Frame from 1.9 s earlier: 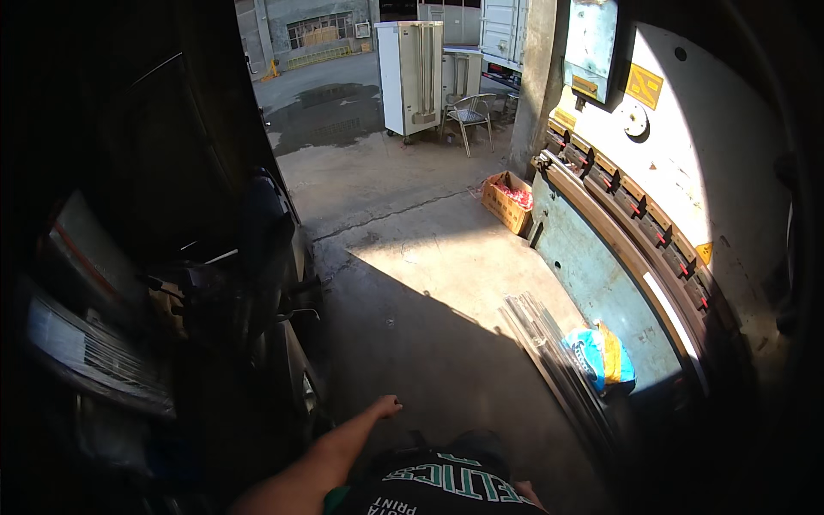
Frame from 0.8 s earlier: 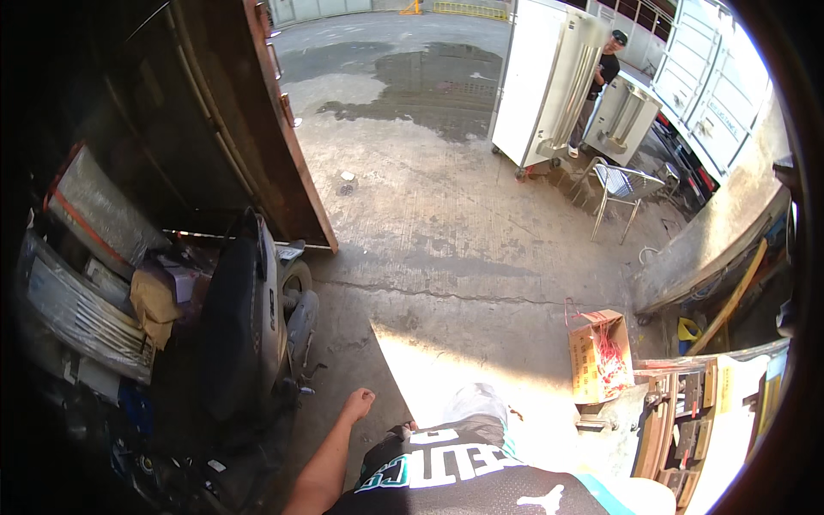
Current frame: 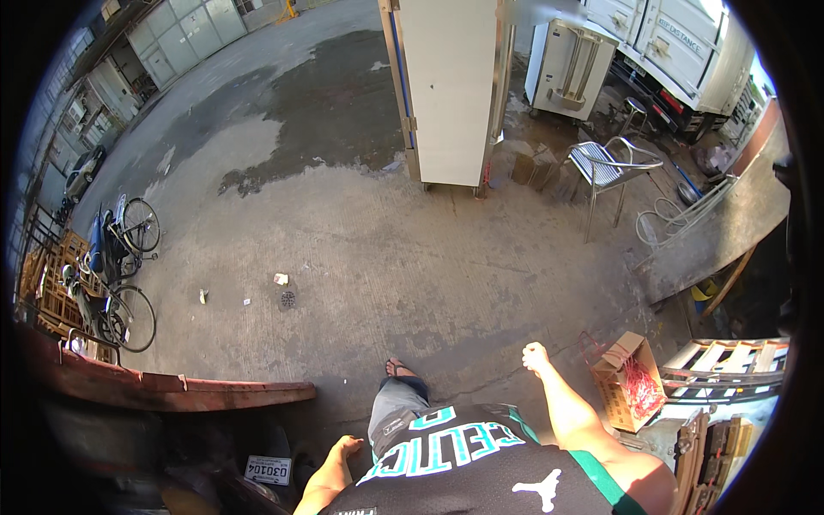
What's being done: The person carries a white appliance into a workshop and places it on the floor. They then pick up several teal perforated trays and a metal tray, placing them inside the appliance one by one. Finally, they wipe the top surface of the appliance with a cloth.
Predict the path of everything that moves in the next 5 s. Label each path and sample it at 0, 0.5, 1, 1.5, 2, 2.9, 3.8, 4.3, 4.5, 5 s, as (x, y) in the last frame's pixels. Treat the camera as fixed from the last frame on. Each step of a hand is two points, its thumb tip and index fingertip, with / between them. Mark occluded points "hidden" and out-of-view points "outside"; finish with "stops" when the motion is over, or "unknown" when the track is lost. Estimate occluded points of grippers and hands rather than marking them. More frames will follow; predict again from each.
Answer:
left hand: (364, 439)/(362, 444) (306, 247)/(306, 249) (271, 248)/(270, 256) (270, 127)/(270, 131) (265, 113)/(264, 116) (335, 57)/(334, 59) (454, 20)/(454, 22) (496, 28)/(494, 32) (534, 30)/(533, 34) (599, 29)/(605, 31)
right hand: (523, 351)/(525, 348) (451, 311)/(451, 315) (350, 151)/(354, 153) (348, 162)/(345, 162) (324, 78)/(327, 80) (377, 63)/(379, 66) (431, 52)/(431, 56) (513, 6)/(517, 4) (533, 4)/(536, 3) (541, 13)/(545, 12)

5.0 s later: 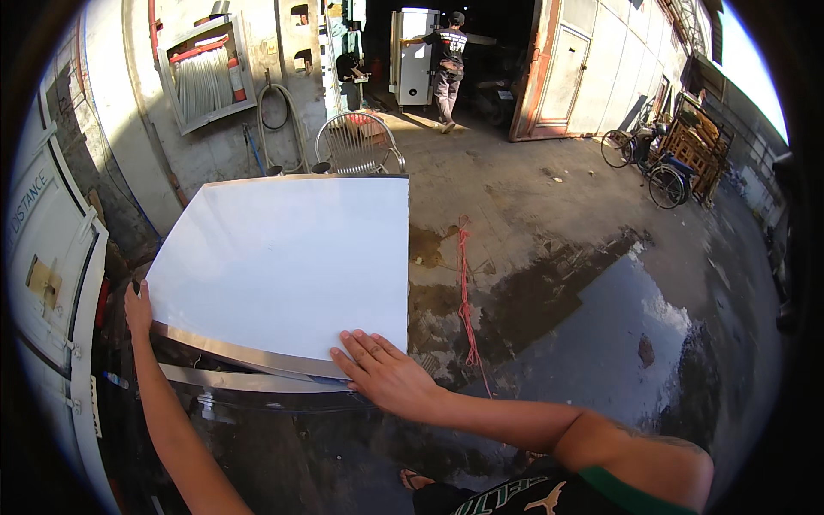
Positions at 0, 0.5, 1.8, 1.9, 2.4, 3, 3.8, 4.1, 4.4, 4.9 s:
short white steamer cabinet with steel door: (286, 277) (299, 292) (528, 277) (531, 264) (533, 234) (522, 221) (535, 163) (527, 145) (517, 134) (504, 118)
left hand: (144, 284)/(128, 283) (163, 319)/(146, 316) (596, 296)/(578, 268) (600, 274)/(583, 249) (583, 220)/(572, 204) (583, 181)/(566, 167) (574, 141)/(565, 137) (564, 124)/(554, 121) (565, 117)/(555, 113) (545, 103)/(537, 98)
right hand: (350, 384)/(338, 347) (427, 387)/(408, 354) (663, 341)/(672, 323) (672, 316)/(678, 303) (672, 278)/(676, 265) (662, 245)/(664, 243) (630, 175)/(628, 172) (609, 149)/(601, 150) (586, 127)/(576, 130) (562, 109)/(558, 112)

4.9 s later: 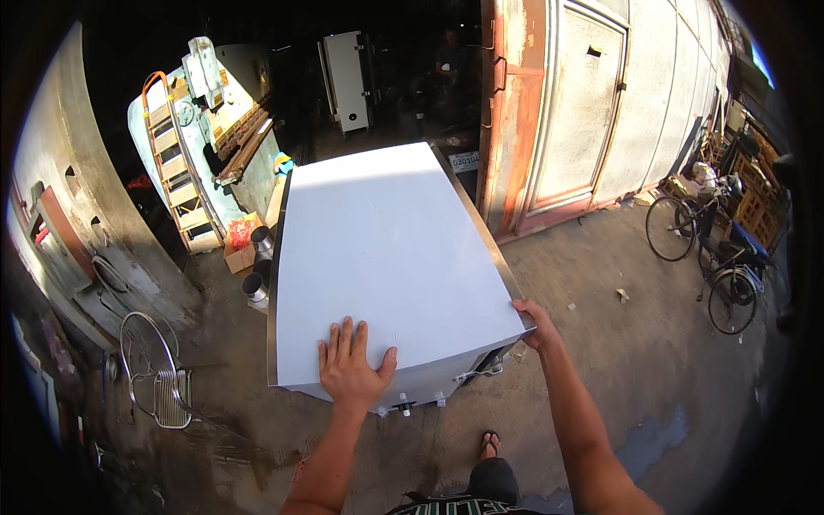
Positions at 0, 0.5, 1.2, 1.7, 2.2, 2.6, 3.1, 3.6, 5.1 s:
short white steamer cabinet with steel door: (386, 277) (361, 184) (348, 129) (343, 109) (337, 102) (335, 93) (343, 88) (362, 82) (421, 63)
left hand: (386, 351)/(359, 329) (341, 189)/(330, 181) (332, 118)/(324, 117) (308, 109)/(297, 110) (309, 100)/(301, 101) (302, 96)/(293, 97) (314, 86)/(307, 87) (335, 78)/(329, 78) (412, 61)/(410, 59)
right hand: (514, 304)/(502, 307) (427, 172)/(430, 170) (388, 107)/(394, 110) (368, 97)/(371, 103) (360, 91)/(362, 94) (339, 90)/(351, 90) (337, 88)/(350, 89) (357, 83)/(368, 81) (445, 65)/(446, 68)

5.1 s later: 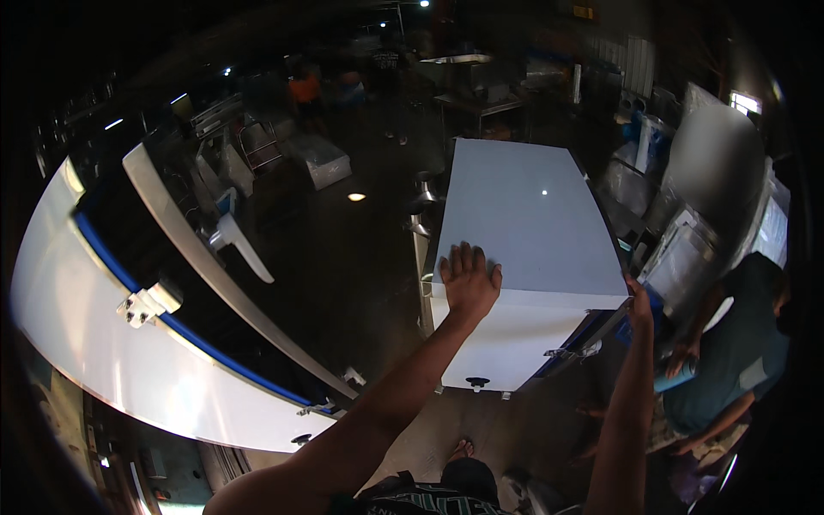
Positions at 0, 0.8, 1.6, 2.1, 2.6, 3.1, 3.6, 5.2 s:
short white steamer cabinet with steel door: (521, 251) (488, 184) (486, 154) (495, 146) (506, 127) (512, 140) (514, 172) (514, 172)
left hand: (495, 268)/(476, 249) (439, 149)/(438, 141) (455, 108)/(449, 103) (459, 99)/(456, 96) (499, 119)/(501, 115) (551, 158)/(555, 158) (581, 166)/(580, 166) (568, 244)/(564, 239)
right hand: (629, 276)/(619, 278) (542, 174)/(542, 185) (455, 162)/(466, 158) (511, 194)/(528, 190) (519, 184)/(534, 188) (590, 106)/(564, 99) (642, 216)/(629, 216) (622, 289)/(627, 293)

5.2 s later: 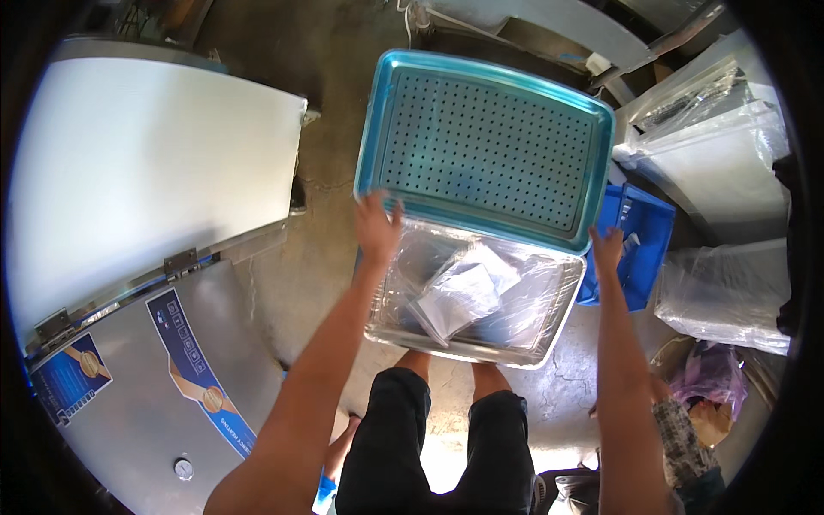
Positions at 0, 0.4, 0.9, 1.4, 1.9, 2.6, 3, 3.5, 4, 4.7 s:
teal perforated tray: (487, 148) (484, 149) (482, 148) (474, 183) (465, 285) hidden hidden hidden hidden hidden
left hand: (404, 210)/(386, 198) (368, 168)/(353, 165) (366, 166)/(351, 165) (347, 179)/(331, 181) (321, 259)/(300, 251) unknown
right hand: (589, 234)/(602, 236) (588, 227)/(600, 226) (592, 227)/(604, 225) (597, 258)/(609, 257) (597, 313)/(614, 311) unknown

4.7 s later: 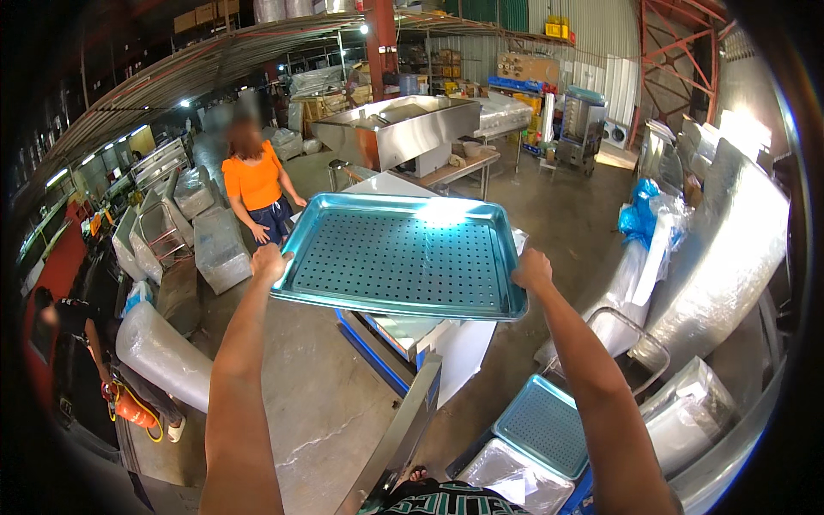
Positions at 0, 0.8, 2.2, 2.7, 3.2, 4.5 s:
short white steamer cabinet with steel door: (412, 322) (412, 322) (412, 322) (388, 310) (390, 309) (395, 310)
teal perforated tray: (402, 255) (374, 221) (247, 452) (299, 406) (354, 384) (397, 370)
left hand: (290, 255)/(274, 254) (178, 228)/(167, 227) (237, 484)/(254, 475) (273, 438)/(281, 439) (326, 412)/(331, 409) (348, 363)/(356, 357)
right hand: (518, 271)/(523, 264) (592, 227)/(573, 225) outside/(276, 511) outside/(386, 508) outside outside

